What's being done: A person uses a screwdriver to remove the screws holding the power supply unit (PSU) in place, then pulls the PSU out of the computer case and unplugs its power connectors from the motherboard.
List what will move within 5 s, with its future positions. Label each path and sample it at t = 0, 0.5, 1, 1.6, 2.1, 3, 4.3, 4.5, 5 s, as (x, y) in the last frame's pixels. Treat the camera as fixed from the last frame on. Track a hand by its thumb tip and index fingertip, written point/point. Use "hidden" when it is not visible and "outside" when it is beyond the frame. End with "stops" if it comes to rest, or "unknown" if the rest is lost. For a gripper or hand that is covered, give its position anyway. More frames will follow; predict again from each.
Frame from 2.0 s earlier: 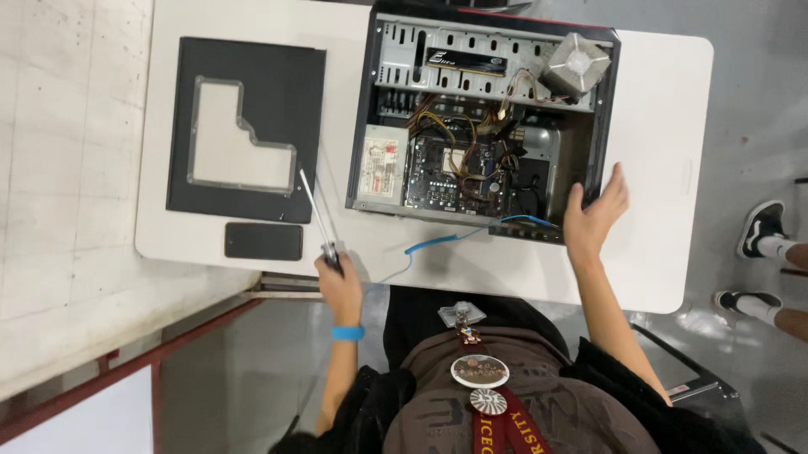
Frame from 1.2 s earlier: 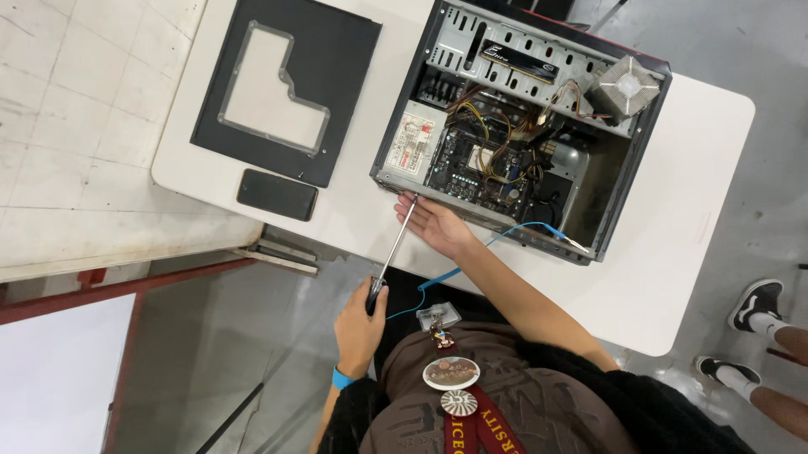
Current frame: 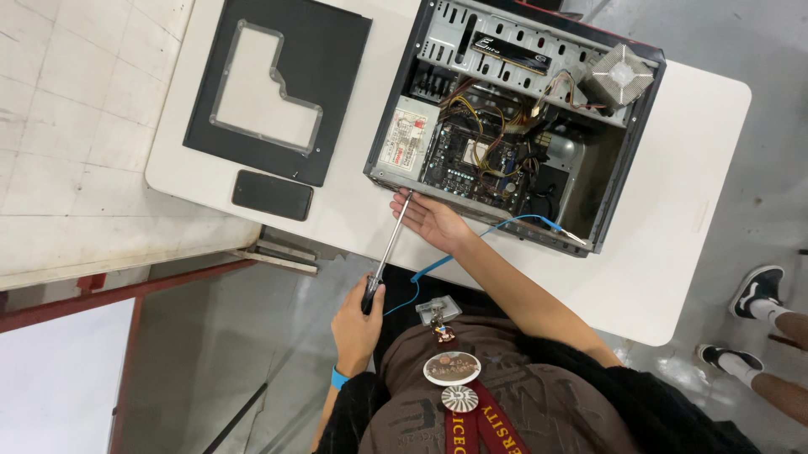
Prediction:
long screwdriver with black handle: (384, 261) (387, 261) (380, 266) (377, 269) (376, 268) (372, 268) (379, 275) (380, 281) (354, 281)
left hand: (384, 293)/(373, 282) (392, 296)/(383, 281) (359, 303)/(365, 301) (359, 296)/(364, 306) (354, 295)/(373, 303) (364, 304)/(360, 304) (376, 306)/(378, 306) (366, 316)/(388, 334) (359, 320)/(380, 332)

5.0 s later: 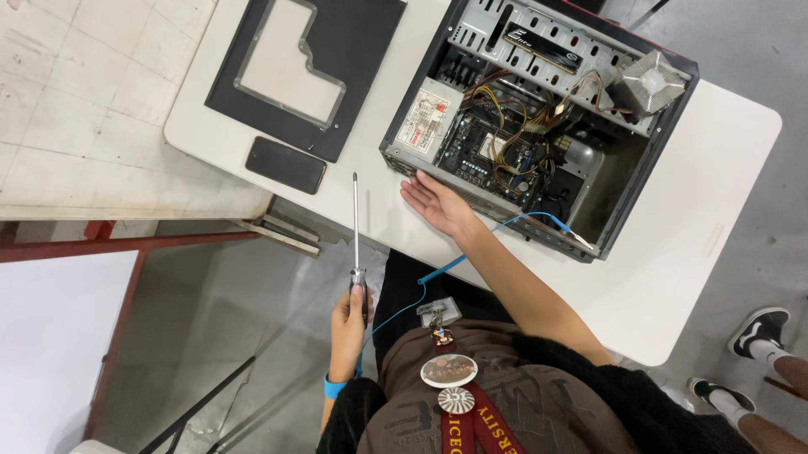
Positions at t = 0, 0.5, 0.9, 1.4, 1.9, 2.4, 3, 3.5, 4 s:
long screwdriver with black handle: (357, 255) (350, 243) (388, 174) (318, 126) (309, 103) (350, 221) (348, 218) (352, 219) (347, 215)
left hand: (358, 294)/(377, 309) (381, 270)/(379, 280) (401, 210)/(395, 197) (347, 159)/(338, 167) (323, 127)/(312, 140) (346, 246)/(332, 267) (348, 242)/(335, 264) (350, 243)/(339, 266) (342, 242)/(332, 236)
right hand: (419, 178)/(417, 180) (426, 179)/(415, 176) (398, 198)/(391, 203) (370, 181)/(368, 188) (396, 170)/(384, 166) (392, 169)/(378, 165) (381, 168)/(378, 162) (384, 171)/(381, 164) (376, 166)/(374, 165)

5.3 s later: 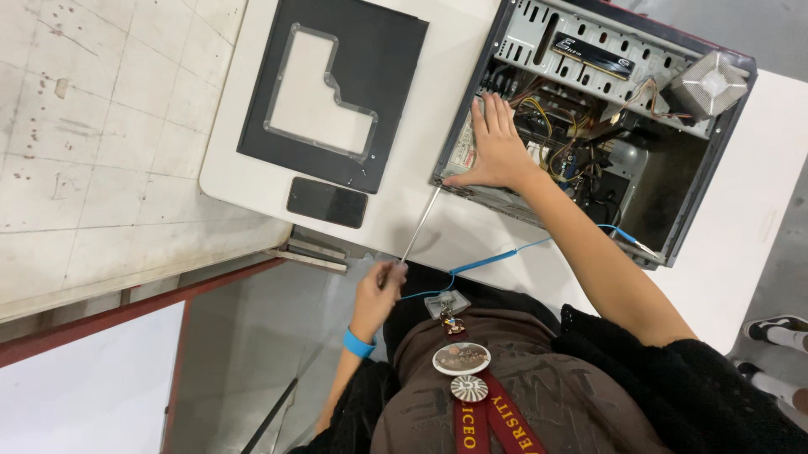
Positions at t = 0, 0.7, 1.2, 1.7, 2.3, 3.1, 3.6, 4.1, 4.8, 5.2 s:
left hand: (402, 274)/(402, 274) (409, 275)/(398, 278) (403, 270)/(407, 276) (420, 279)/(397, 276) (391, 267)/(408, 287) (405, 267)/(423, 277) (369, 292)/(399, 302) (382, 293)/(388, 289) (384, 291)/(398, 298) (402, 298)/(402, 300)
right hand: (440, 192)/(474, 109) (457, 119)/(469, 104) (459, 117)/(469, 107) (464, 118)/(469, 108) (462, 119)/(470, 110) (435, 213)/(422, 212) (431, 212)/(420, 211) (426, 207)/(417, 207) (435, 205)/(420, 201) (435, 196)/(425, 192)

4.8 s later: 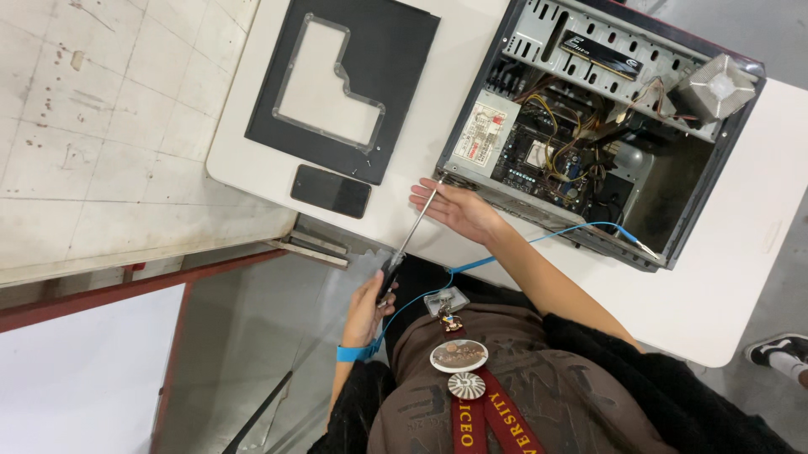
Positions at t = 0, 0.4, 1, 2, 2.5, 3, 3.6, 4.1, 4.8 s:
long screwdriver with black handle: (403, 248) (402, 248) (376, 245) (386, 250) (414, 244) (427, 245) stops
left hand: (382, 278)/(396, 286) (399, 286)/(399, 289) (376, 286)/(379, 293) (383, 289)/(380, 289) (409, 276)/(399, 268) (421, 278)/(412, 269) (423, 283)/(412, 273) stops
right hand: (436, 193)/(421, 189) (437, 185)/(428, 181) (423, 193)/(413, 199) (425, 215)/(418, 214) (493, 131)/(513, 99) (489, 138)/(520, 110) stops

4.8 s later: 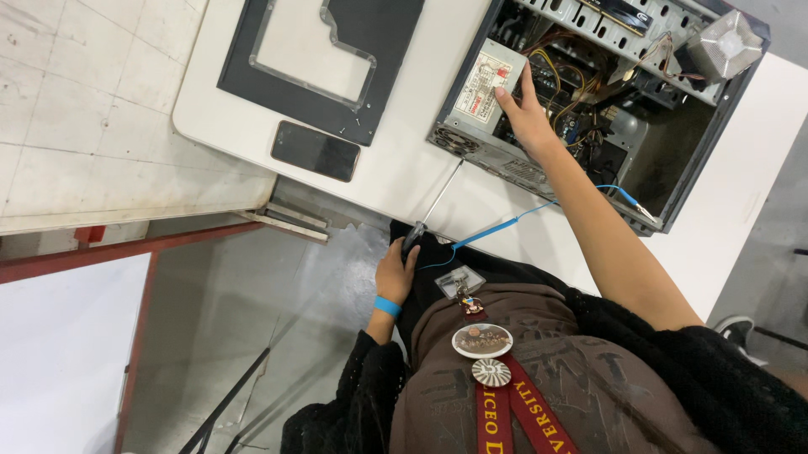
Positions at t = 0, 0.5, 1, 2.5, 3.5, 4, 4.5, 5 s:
left hand: (422, 251)/(407, 241) (421, 252)/(406, 240) (427, 249)/(418, 242) (402, 240)/(411, 252) (405, 237)/(409, 254) (396, 244)/(402, 244) (410, 252)/(407, 256) (411, 248)/(407, 250)
right hand: (496, 90)/(528, 60) (496, 90)/(527, 58) (497, 90)/(533, 62) (450, 169)/(446, 171) (448, 162)/(448, 166) (450, 161)/(445, 160) (462, 163)/(452, 161) (459, 162)/(451, 161)

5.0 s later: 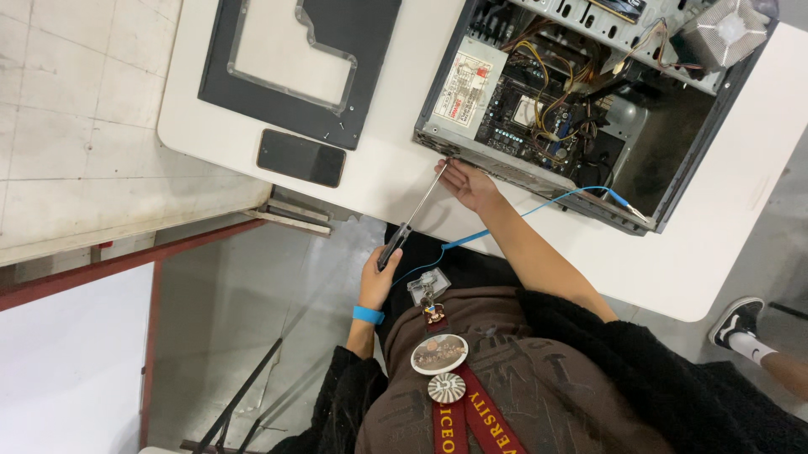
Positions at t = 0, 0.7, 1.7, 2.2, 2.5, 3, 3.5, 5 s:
left hand: (402, 250)/(400, 250) (406, 250)/(404, 251) (397, 247)/(398, 264) (384, 244)/(399, 261) (388, 240)/(394, 254) (389, 242)/(398, 256) (399, 247)/(395, 249) (395, 240)/(405, 255)

